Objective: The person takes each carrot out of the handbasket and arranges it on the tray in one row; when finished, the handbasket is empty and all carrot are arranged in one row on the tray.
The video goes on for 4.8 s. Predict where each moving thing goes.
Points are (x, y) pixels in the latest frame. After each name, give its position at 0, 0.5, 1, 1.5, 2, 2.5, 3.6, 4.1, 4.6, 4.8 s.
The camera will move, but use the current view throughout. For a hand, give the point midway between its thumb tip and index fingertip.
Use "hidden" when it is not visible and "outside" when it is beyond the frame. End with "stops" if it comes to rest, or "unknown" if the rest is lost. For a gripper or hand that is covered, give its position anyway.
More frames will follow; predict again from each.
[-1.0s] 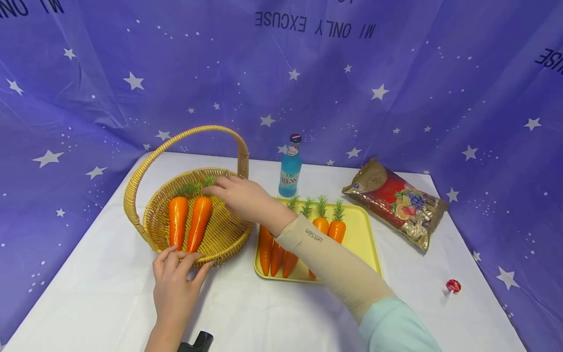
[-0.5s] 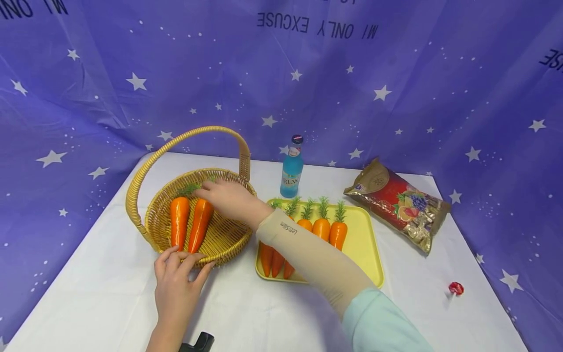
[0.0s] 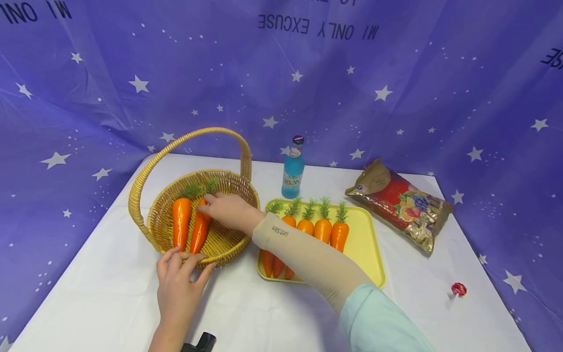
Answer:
orange carrot with green top: (201, 224) (201, 225) (206, 227) (207, 226) (216, 216) (269, 223) (353, 249) stops
right hand: (202, 212) (199, 210) (204, 215) (205, 213) (219, 198) (273, 208) (352, 232) (337, 220) (264, 203) (237, 196)

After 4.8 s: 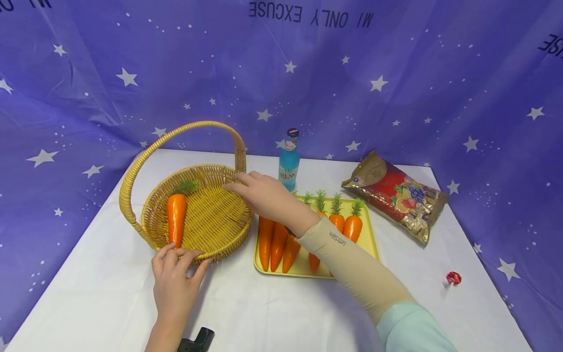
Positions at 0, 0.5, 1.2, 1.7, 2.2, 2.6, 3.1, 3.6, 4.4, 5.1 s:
orange carrot with green top: (176, 218) (176, 218) (176, 219) (176, 221) (179, 224) (185, 224) (181, 219) (197, 208) (278, 210) (352, 234)
right hand: (231, 192) (184, 186) (173, 198) (174, 207) (172, 209) (176, 211) (178, 203) (195, 187) (280, 192) (356, 218)

